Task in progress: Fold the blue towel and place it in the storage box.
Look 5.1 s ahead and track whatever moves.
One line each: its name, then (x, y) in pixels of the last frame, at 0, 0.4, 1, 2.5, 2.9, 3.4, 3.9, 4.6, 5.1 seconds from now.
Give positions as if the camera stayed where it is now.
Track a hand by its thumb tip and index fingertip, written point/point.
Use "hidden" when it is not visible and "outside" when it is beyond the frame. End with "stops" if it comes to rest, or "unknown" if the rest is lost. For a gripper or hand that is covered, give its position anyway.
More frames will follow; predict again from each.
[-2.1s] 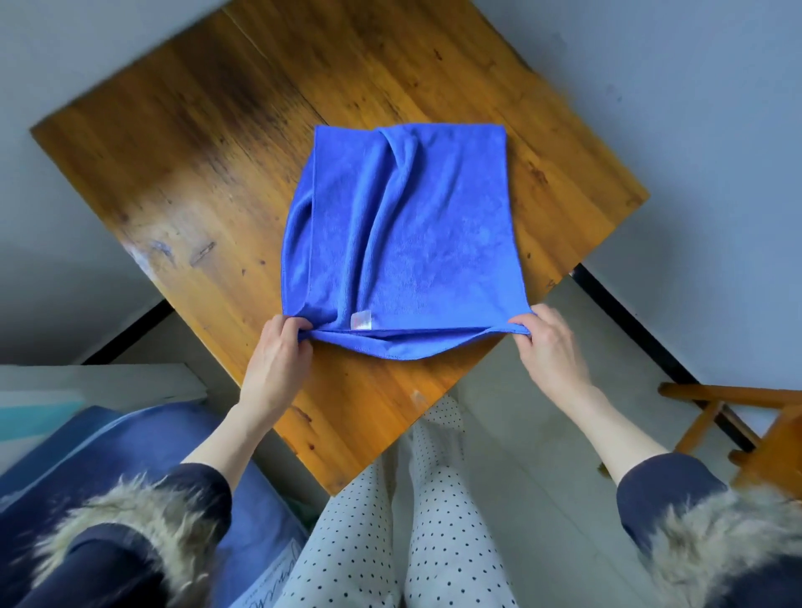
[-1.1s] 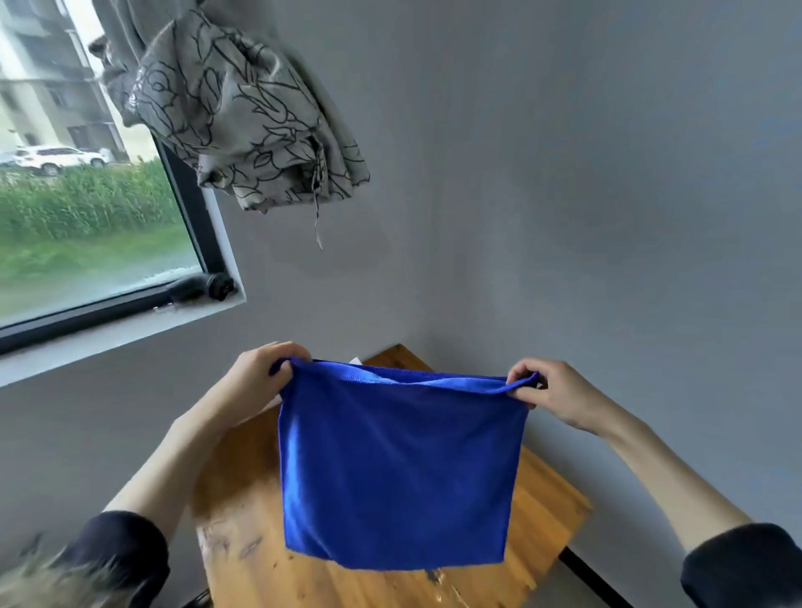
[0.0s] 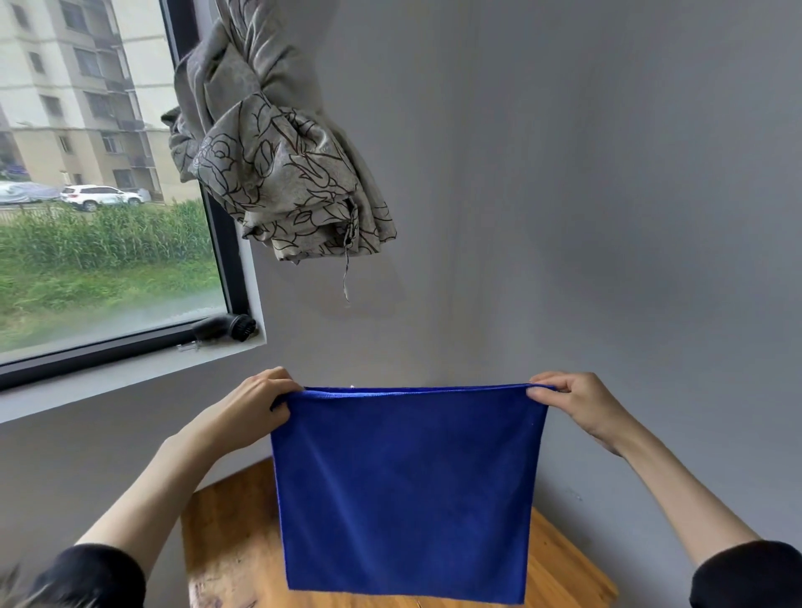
blue towel: (406, 493) (407, 447) (411, 443) (386, 472) (373, 468) outside outside stops
left hand: (282, 398)/(306, 392) (295, 372)/(310, 370) (279, 345)/(293, 340) (266, 402)/(280, 400) (251, 464)/(268, 453) outside outside (287, 589)/(296, 584) outside/(366, 598)
right hand: (526, 392)/(520, 399) (537, 370)/(525, 370) (542, 337)/(536, 327) (481, 383)/(478, 383) (481, 433)/(475, 426) outside (480, 602)/(474, 599) (468, 574)/(460, 572) outside/(394, 598)

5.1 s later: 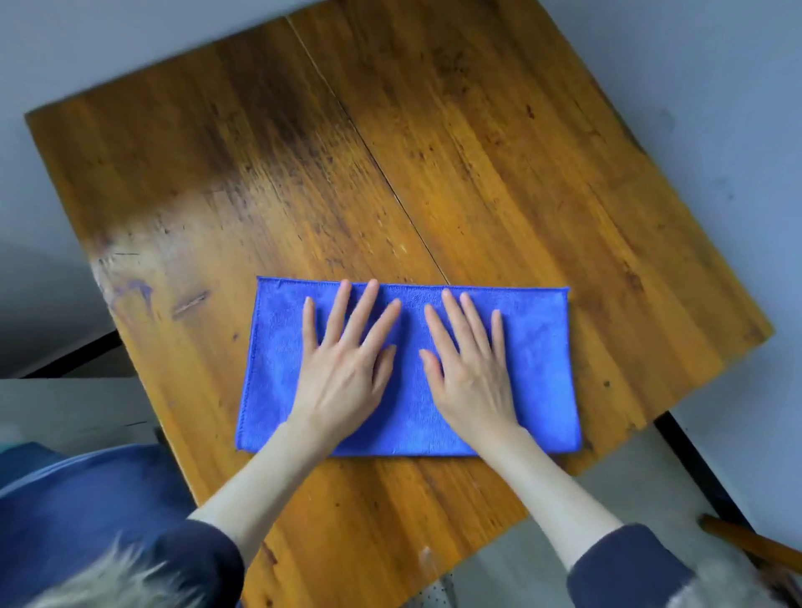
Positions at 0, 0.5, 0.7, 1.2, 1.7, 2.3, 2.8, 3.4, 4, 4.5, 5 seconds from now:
blue towel: (410, 369) (411, 367) (412, 368) (415, 368) (331, 365) (304, 372) (368, 377) (388, 364) (389, 365) (390, 366) (400, 366)
left hand: (385, 345)/(388, 306) (335, 382)/(334, 333) (323, 403)/(322, 359) (257, 442)/(216, 412) (164, 432)/(165, 447) (137, 435)/(140, 451) (349, 394)/(340, 370) (407, 446)/(421, 422) (431, 444)/(435, 433) (446, 461)/(456, 426) (387, 359)/(373, 311)
right hand: (427, 348)/(433, 310) (502, 376)/(514, 336) (505, 403)/(516, 362) (373, 454)/(383, 400) (287, 456)/(298, 399) (300, 455)/(302, 398) (467, 426)/(453, 400) (476, 321)/(470, 316) (443, 310)/(454, 319) (472, 328)/(472, 299) (413, 336)/(418, 287)

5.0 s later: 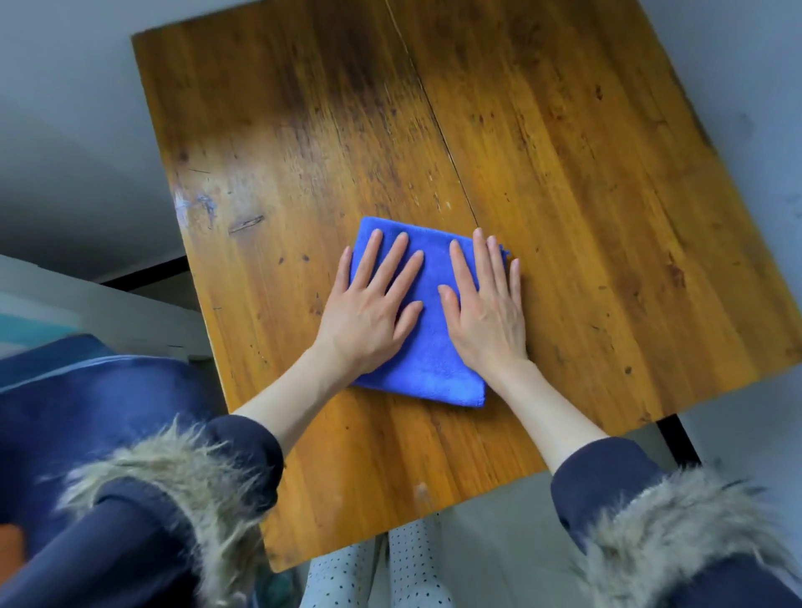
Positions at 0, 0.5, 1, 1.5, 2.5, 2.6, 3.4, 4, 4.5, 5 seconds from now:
blue towel: (426, 313) (416, 318) (420, 321) (410, 372) (42, 583) outside outside outside outside outside
left hand: (415, 302)/(409, 258) (393, 389)/(397, 345) (350, 300)/(341, 280) (342, 376)/(338, 364) outside outside outside outside outside outside
right hand: (443, 287)/(457, 242) (439, 377)/(449, 334) (465, 323)/(492, 325) (449, 380)/(457, 375) outside outside outside outside outside outside

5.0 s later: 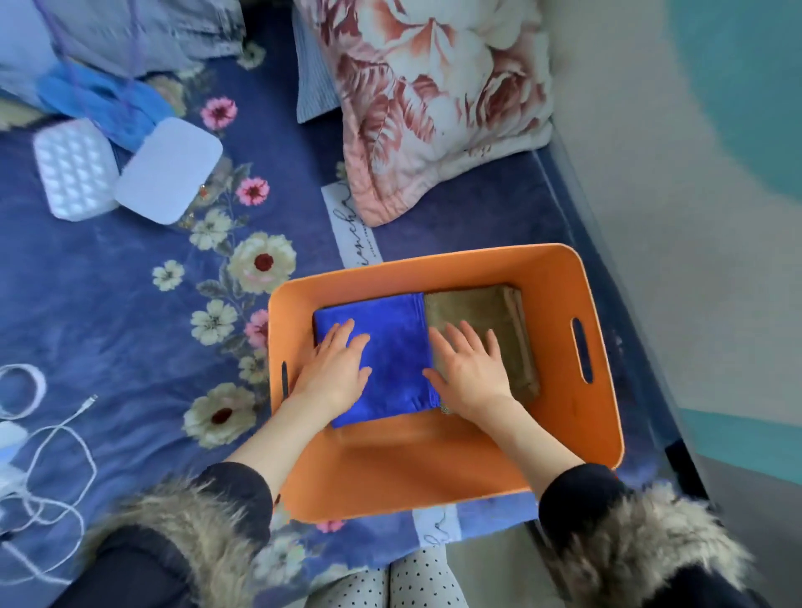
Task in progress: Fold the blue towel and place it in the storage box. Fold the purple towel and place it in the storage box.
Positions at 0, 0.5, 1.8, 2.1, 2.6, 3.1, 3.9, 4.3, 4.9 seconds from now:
left hand: (369, 364)/(364, 326) (569, 433)/(607, 374) unknown
right hand: (424, 366)/(431, 321) (712, 522)/(783, 456) unknown

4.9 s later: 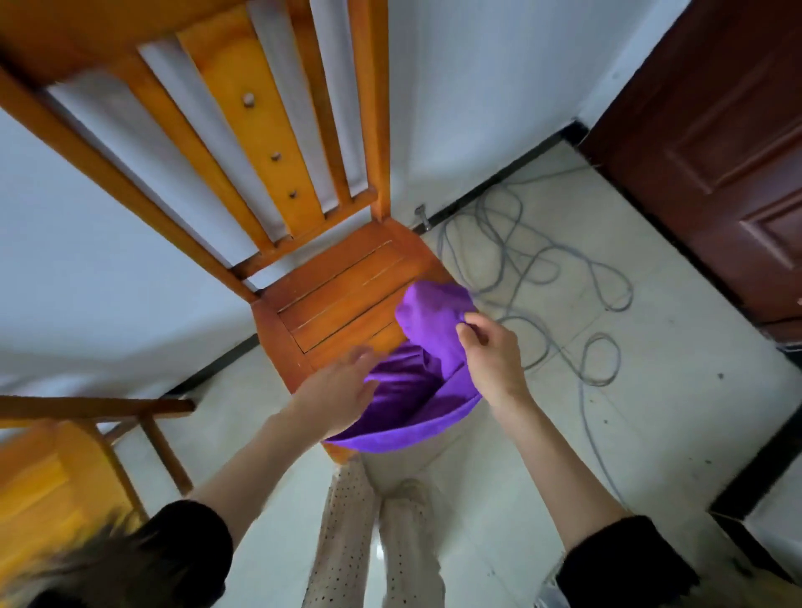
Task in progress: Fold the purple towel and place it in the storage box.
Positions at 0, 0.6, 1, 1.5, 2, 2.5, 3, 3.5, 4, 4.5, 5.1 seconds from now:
purple towel: (424, 370) (19, 389) hidden hidden hidden hidden hidden hidden hidden hidden hidden

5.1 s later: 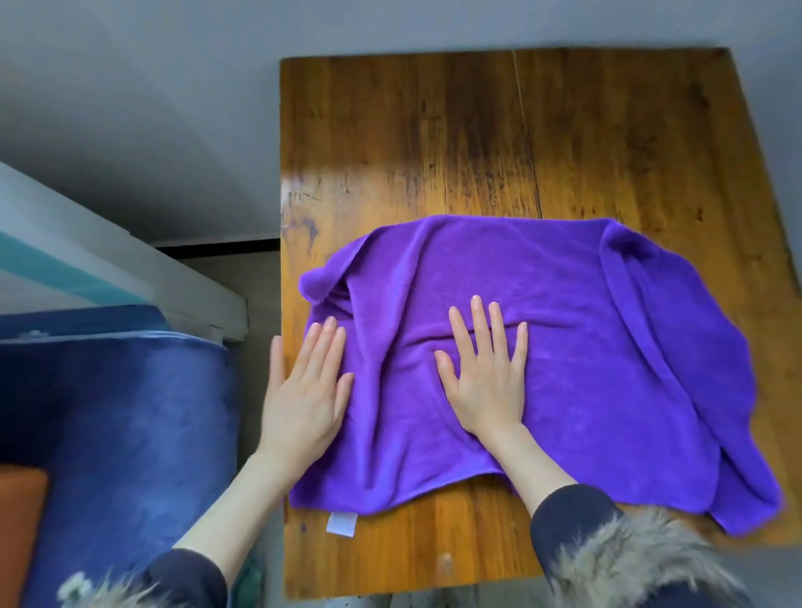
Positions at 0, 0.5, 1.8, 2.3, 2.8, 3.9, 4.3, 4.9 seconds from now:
purple towel: (520, 364) (508, 357) (503, 365) (502, 360) (486, 355) (687, 406) (718, 407) (725, 404)
left hand: (346, 374)/(336, 337) (345, 291)/(335, 251) (354, 412)/(354, 364) (421, 427)/(416, 384) (624, 396)/(639, 370) outside outside outside
right hand: (443, 352)/(458, 314) (441, 351)/(458, 312) (416, 435)/(434, 379) (556, 457)/(570, 408) (729, 464)/(754, 451) outside outside outside

